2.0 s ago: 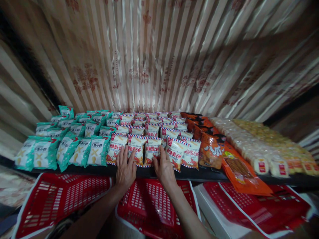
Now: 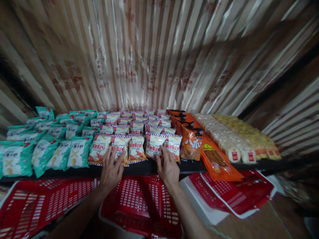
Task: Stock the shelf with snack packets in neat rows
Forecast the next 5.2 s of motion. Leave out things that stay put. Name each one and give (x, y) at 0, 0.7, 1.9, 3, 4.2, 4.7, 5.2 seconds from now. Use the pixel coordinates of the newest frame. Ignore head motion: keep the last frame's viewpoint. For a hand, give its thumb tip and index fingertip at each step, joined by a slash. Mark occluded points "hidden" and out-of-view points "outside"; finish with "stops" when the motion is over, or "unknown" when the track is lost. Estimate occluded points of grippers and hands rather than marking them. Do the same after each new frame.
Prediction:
left hand: (121, 162)/(126, 152) (126, 165)/(130, 153) (156, 161)/(162, 150) (157, 161)/(163, 151) (158, 164)/(165, 154) stops
right hand: (159, 156)/(161, 146) (159, 155)/(161, 146) (171, 153)/(178, 144) (193, 153)/(201, 146) (194, 157)/(202, 149) (199, 153)/(204, 147) (199, 154)/(202, 145)

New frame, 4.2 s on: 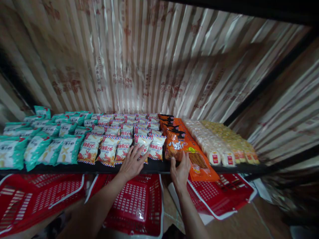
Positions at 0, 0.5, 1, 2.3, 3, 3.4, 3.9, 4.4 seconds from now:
left hand: (142, 163)/(149, 153) (142, 163)/(149, 153) (141, 162)/(149, 154) (195, 179)/(195, 168) (198, 168)/(197, 165) (214, 169)/(211, 160) (218, 169)/(214, 162) (215, 165)/(213, 158)
right hand: (174, 157)/(183, 150) (179, 153)/(185, 148) (179, 153)/(183, 146) (190, 152)/(185, 148) (190, 153)/(184, 152) (222, 150)/(214, 144) (232, 163)/(234, 156) (232, 164)/(233, 156)

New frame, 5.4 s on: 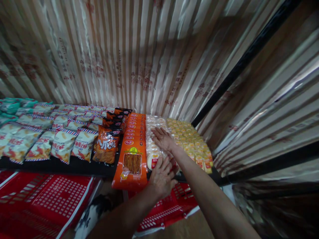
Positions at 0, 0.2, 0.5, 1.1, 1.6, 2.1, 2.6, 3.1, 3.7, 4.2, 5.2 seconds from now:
left hand: (178, 182)/(178, 168) (178, 181)/(178, 168) (178, 180)/(178, 167) (177, 180)/(176, 170) (176, 180)/(178, 170) (176, 181)/(177, 169) (176, 177)/(179, 166) (176, 173)/(183, 163) (145, 170)/(150, 159) (130, 163)/(132, 154) (136, 164)/(136, 150)
right hand: (152, 137)/(152, 130) (152, 139)/(152, 132) (151, 136)/(151, 129) (146, 137)/(147, 130) (147, 134)/(147, 128) (149, 133)/(150, 127) (155, 127)/(154, 122) (159, 136)/(156, 128) (158, 164)/(156, 152) (137, 166)/(135, 156) (127, 147)/(133, 142)

